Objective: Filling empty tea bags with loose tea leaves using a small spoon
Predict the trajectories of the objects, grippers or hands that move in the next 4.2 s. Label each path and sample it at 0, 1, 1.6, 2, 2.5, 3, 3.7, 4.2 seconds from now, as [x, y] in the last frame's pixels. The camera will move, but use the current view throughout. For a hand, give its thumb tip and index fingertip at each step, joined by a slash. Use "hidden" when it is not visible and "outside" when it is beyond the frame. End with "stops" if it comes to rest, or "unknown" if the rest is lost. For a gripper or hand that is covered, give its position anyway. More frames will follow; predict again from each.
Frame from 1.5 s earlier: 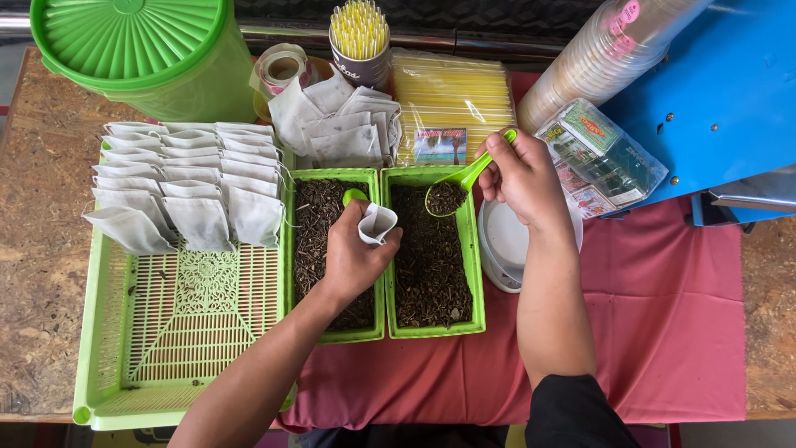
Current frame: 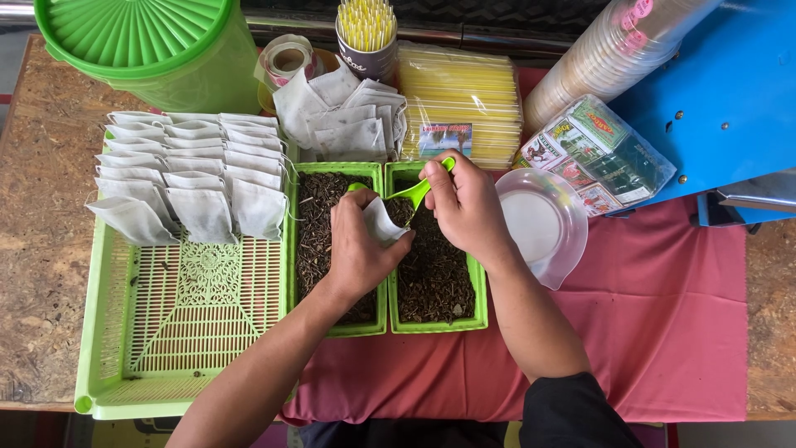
green plastic spoon: [418, 192] [412, 193] [406, 195] [406, 196] [410, 191] [416, 193] [423, 189] [401, 210]
left hand: [407, 236]/[374, 202] [413, 232]/[375, 180] [408, 230]/[375, 179] [402, 235]/[382, 195] [401, 233]/[385, 200] [404, 229]/[387, 200] [408, 225]/[388, 202] [410, 230]/[392, 193]
right hand: [432, 162]/[421, 178] [420, 175]/[417, 185] [402, 189]/[390, 194] [398, 191]/[394, 192] [413, 181]/[406, 187] [424, 177]/[415, 185] [433, 171]/[426, 179] [400, 207]/[392, 205]

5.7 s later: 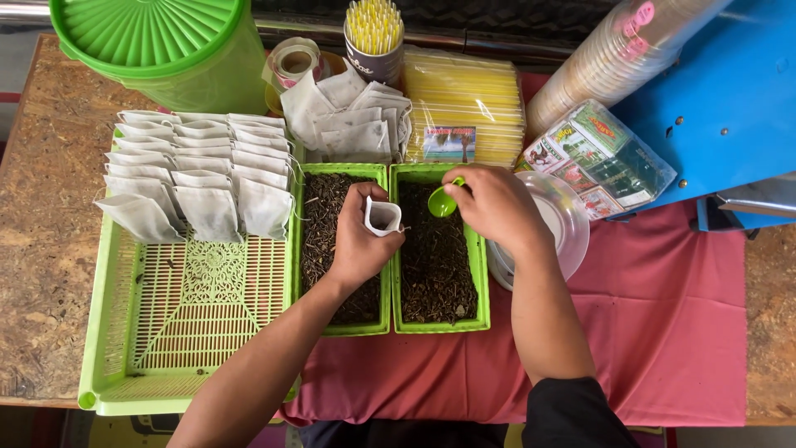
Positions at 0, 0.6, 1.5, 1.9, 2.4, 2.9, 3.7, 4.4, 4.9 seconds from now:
green plastic spoon: [446, 195] [442, 197] [424, 227] [420, 231] [431, 231] [462, 195] [475, 177] stops
right hand: [450, 185]/[445, 179] [451, 190]/[443, 195] [423, 223]/[415, 224] [413, 230]/[417, 238] [426, 221]/[433, 237] [471, 178]/[464, 189] [493, 153]/[485, 167] stops

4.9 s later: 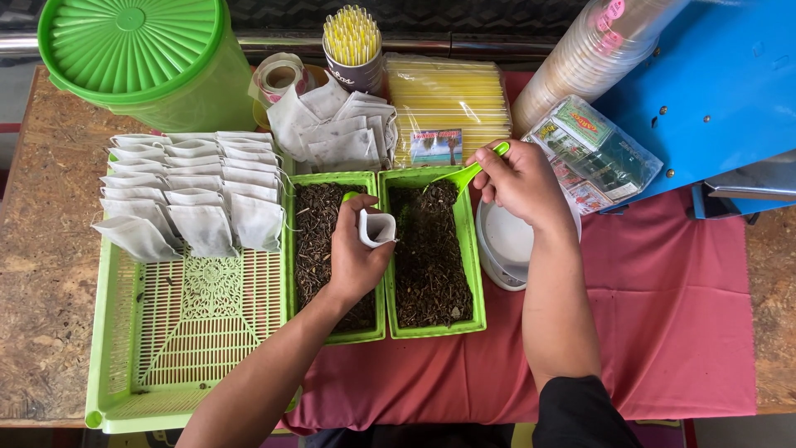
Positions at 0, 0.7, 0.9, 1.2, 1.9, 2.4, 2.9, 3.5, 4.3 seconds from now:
green plastic spoon: [461, 178] [460, 182] [460, 183] [458, 186] [460, 182] [460, 181] [451, 180] [418, 198] [403, 206]
right hand: [480, 151]/[474, 166] [479, 151]/[473, 165] [478, 152]/[473, 165] [475, 155]/[473, 170] [478, 152]/[474, 167] [479, 152]/[473, 166] [473, 151]/[461, 162] [433, 172]/[426, 187] [412, 190]/[406, 195]

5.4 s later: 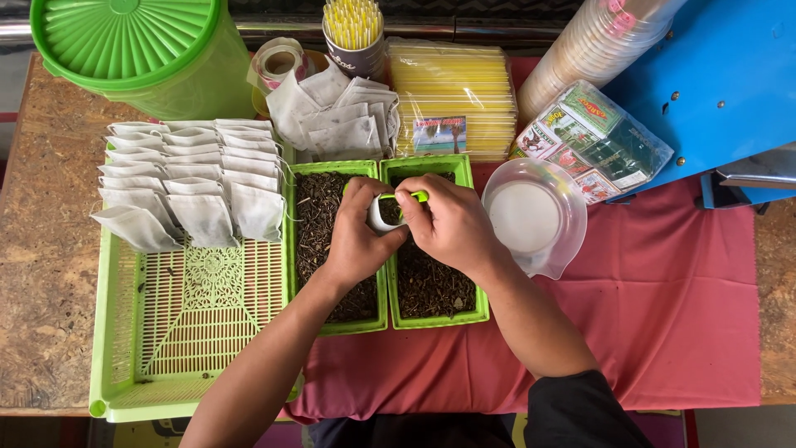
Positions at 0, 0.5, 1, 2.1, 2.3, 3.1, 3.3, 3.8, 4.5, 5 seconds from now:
white tea bag: [383, 215] [383, 214] [383, 211] [380, 209] [380, 210] [379, 211] [379, 211] [391, 204] [407, 201] [406, 199]
green plastic spoon: [400, 198] [398, 194] [401, 194] [447, 165] [444, 187] [428, 189] [435, 190] stops
left hand: [402, 223]/[393, 196] [397, 221]/[385, 183] [394, 222]/[388, 188] [394, 222]/[388, 190] [394, 224]/[389, 191] [394, 225]/[388, 192] [395, 225]/[388, 191] [415, 236]/[394, 186] [413, 223]/[407, 219] [411, 220]/[409, 222]
right hand: [400, 191]/[395, 193] [403, 189]/[398, 191] [412, 181]/[406, 186] [471, 149]/[460, 160] [455, 169]/[451, 168] [456, 172]/[453, 157] [421, 196]/[409, 181] [411, 207]/[398, 205] [427, 200]/[419, 199] [426, 199]/[434, 175]

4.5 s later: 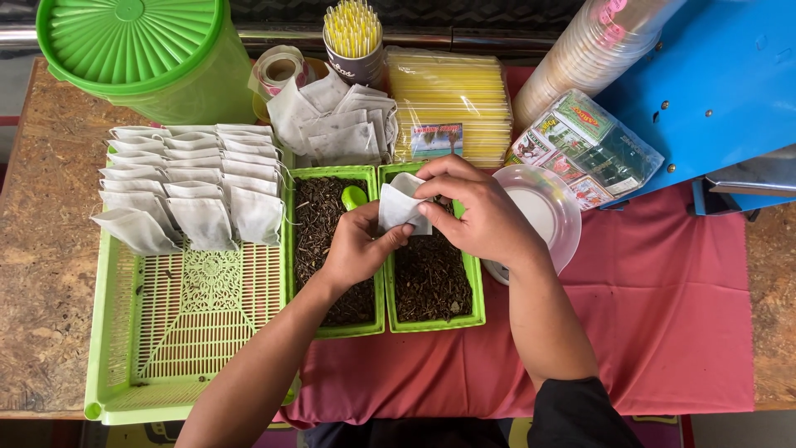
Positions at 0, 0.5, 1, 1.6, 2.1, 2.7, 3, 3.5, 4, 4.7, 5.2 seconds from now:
white tea bag: [404, 205] [404, 203] [401, 203] [399, 208] [401, 201] [403, 201] [403, 200] [396, 203] [378, 196] [386, 186] [385, 188]
left hand: [411, 227]/[404, 224] [409, 224]/[406, 226] [405, 222]/[400, 233] [399, 212]/[398, 225] [404, 220]/[397, 215] [404, 221]/[397, 212] [400, 221]/[390, 208] [422, 238]/[399, 190] [405, 224]/[406, 212] [402, 215]/[402, 216] [392, 208]/[390, 207]
right hand: [424, 204]/[417, 203] [424, 203]/[431, 179] [413, 206]/[408, 191] [410, 213]/[409, 208] [416, 202]/[413, 197] [414, 195]/[409, 193] [422, 190]/[416, 187] [395, 205]/[396, 192] [398, 207]/[399, 173] [410, 184]/[416, 188] [396, 192]/[406, 198]

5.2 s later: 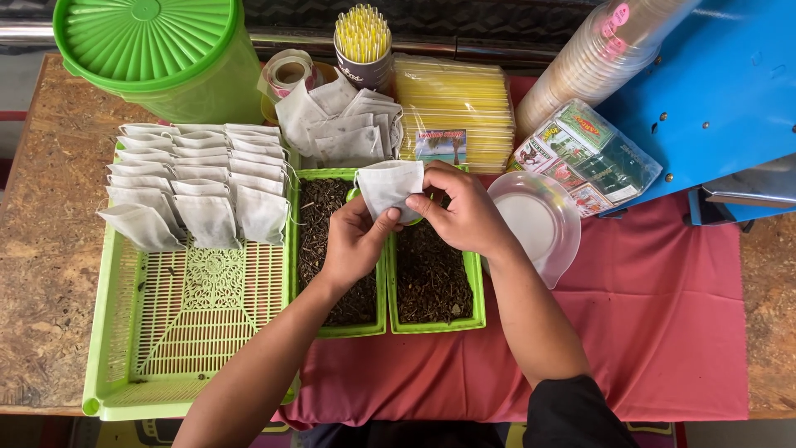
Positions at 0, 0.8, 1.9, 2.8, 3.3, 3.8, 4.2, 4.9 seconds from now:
white tea bag: [391, 189] [411, 196] [492, 198] [515, 213] [522, 208] [516, 202] [522, 195] [533, 192]
left hand: [397, 209]/[395, 208] [414, 206]/[405, 213] [503, 217]/[490, 220] [518, 233]/[506, 225] [523, 230]/[512, 221] [515, 224]/[506, 215] [524, 224]/[515, 207] [514, 210]/[505, 200]
right hand: [402, 193]/[412, 199] [427, 200]/[426, 205] [484, 282]/[477, 268] [522, 294]/[520, 284] [514, 306]/[515, 297] [527, 297]/[523, 291] [536, 203]/[547, 202] [546, 196]/[549, 194]

